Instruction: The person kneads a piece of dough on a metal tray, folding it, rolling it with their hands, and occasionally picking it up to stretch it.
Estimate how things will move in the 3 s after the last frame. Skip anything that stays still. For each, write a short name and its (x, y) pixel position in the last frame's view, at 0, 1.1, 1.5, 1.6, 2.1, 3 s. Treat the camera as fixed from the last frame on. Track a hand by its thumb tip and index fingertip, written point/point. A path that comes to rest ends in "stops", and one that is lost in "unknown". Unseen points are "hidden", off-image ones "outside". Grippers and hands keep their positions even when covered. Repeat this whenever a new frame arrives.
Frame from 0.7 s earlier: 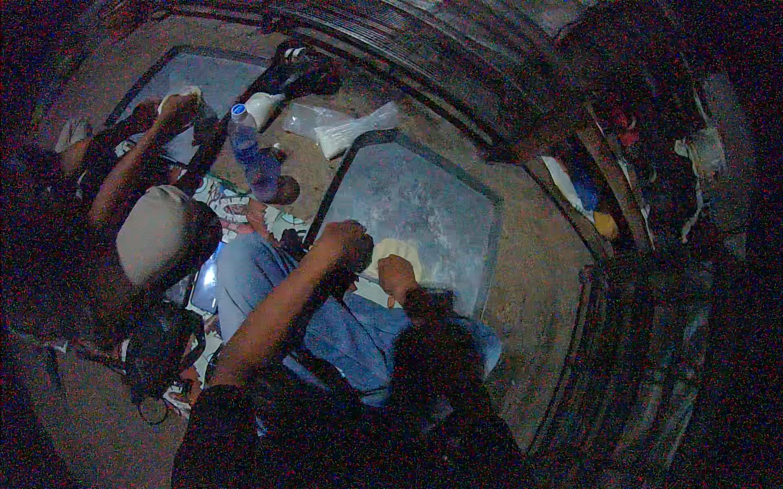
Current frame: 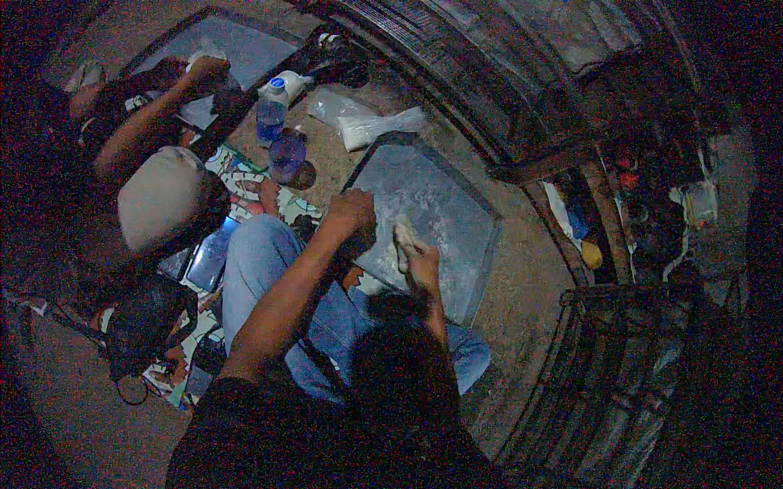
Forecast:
pale piece of dough: (404, 242) (388, 227) (435, 225) (450, 221) (396, 202) (388, 181)
left hand: (374, 221)/(369, 207) (368, 186)/(359, 176) (371, 175)/(361, 168) (368, 172)/(357, 166) (374, 179)/(362, 175) (378, 176)/(367, 172)
right hand: (408, 247)/(407, 245) (357, 233)/(362, 236) (450, 227)/(444, 222) (464, 216)/(457, 214) (373, 222)/(377, 211) (370, 197)/(371, 187)

